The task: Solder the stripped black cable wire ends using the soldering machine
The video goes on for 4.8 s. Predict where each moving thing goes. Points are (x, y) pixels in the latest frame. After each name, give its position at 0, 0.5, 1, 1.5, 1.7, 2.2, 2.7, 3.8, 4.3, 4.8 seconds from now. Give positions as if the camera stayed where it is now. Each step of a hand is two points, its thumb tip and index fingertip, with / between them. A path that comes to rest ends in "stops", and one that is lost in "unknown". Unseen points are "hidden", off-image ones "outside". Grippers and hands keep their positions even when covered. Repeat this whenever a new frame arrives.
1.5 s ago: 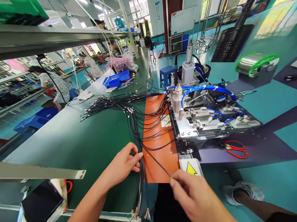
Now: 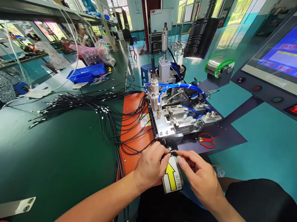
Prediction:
left hand: (167, 154)/(168, 157) (168, 154)/(168, 159) (168, 155)/(169, 158) (169, 155)/(171, 158) (168, 154)/(170, 156) (168, 153)/(169, 156) (168, 153)/(168, 156) (169, 153)/(170, 154) (160, 154)/(166, 153) (159, 154)/(165, 151)
right hand: (180, 158)/(176, 153) (180, 161)/(174, 152) (178, 152)/(175, 151) (178, 147)/(175, 152) (185, 150)/(180, 148) (178, 155)/(175, 156) (179, 147)/(182, 157) (176, 146)/(175, 152) (174, 145)/(173, 151) (173, 144)/(173, 150)

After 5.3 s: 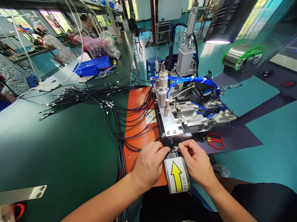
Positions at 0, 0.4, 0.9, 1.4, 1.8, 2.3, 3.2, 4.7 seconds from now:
left hand: (164, 153)/(170, 151) (166, 154)/(170, 152) (166, 155)/(170, 151) (166, 155)/(170, 151) (166, 155)/(170, 151) (166, 155)/(170, 151) (166, 154)/(170, 150) (162, 153)/(165, 154)

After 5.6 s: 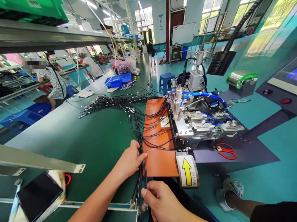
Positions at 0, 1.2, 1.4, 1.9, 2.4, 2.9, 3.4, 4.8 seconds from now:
black cable with stripped ends: hidden hidden hidden hidden hidden hidden (142, 146) (152, 134)
bundle of black cables: (138, 130) (137, 130) (140, 130) (141, 130) (142, 130) (143, 129) (140, 128) (142, 124)
left hand: (146, 152)/(140, 149) (139, 149)/(137, 145) (148, 143)/(142, 145) (147, 147)/(142, 149) (151, 147)/(146, 148) (152, 149)/(148, 149) (144, 150)/(141, 148) (189, 155)/(187, 157)
right hand: (141, 190)/(145, 201) (140, 198)/(136, 180) (149, 182)/(144, 172) (159, 169)/(153, 173) (146, 166)/(146, 170) (155, 160)/(150, 164) (144, 161)/(145, 159) (197, 156)/(197, 149)

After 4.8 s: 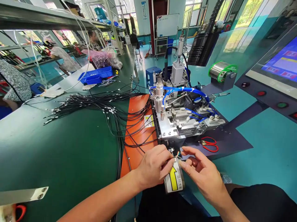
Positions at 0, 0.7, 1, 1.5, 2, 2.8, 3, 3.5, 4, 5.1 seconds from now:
left hand: (173, 160)/(171, 162) (169, 155)/(167, 161) (169, 154)/(167, 161) (169, 155)/(167, 161) (170, 155)/(168, 161) (168, 157)/(171, 154) (166, 155)/(170, 155) (164, 154)/(169, 153) stops
right hand: (181, 160)/(182, 150) (181, 160)/(178, 153) (180, 160)/(177, 154) (177, 156)/(175, 160) (180, 151)/(178, 154) (178, 148)/(177, 155) (177, 147)/(175, 153) stops

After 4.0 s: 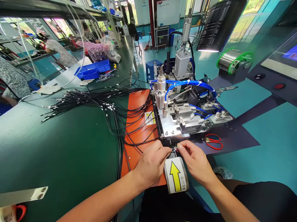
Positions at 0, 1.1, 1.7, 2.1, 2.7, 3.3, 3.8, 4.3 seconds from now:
left hand: (166, 154)/(172, 153) (166, 153)/(171, 152) (165, 155)/(171, 154) (165, 155)/(170, 153) (166, 156)/(170, 153) (165, 156)/(170, 153) (162, 153)/(165, 153) (161, 158)/(164, 159)
right hand: (178, 145)/(177, 151) (178, 145)/(178, 151) (178, 145)/(178, 151) (177, 150)/(178, 157) (179, 148)/(179, 154) (179, 146)/(176, 148) (177, 144)/(177, 150) (142, 221)/outside

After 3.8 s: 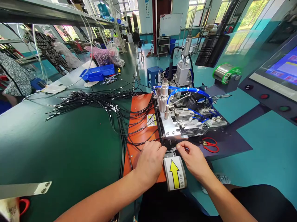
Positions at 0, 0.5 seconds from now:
right hand: (177, 144)/(177, 150) (143, 214)/(144, 216)

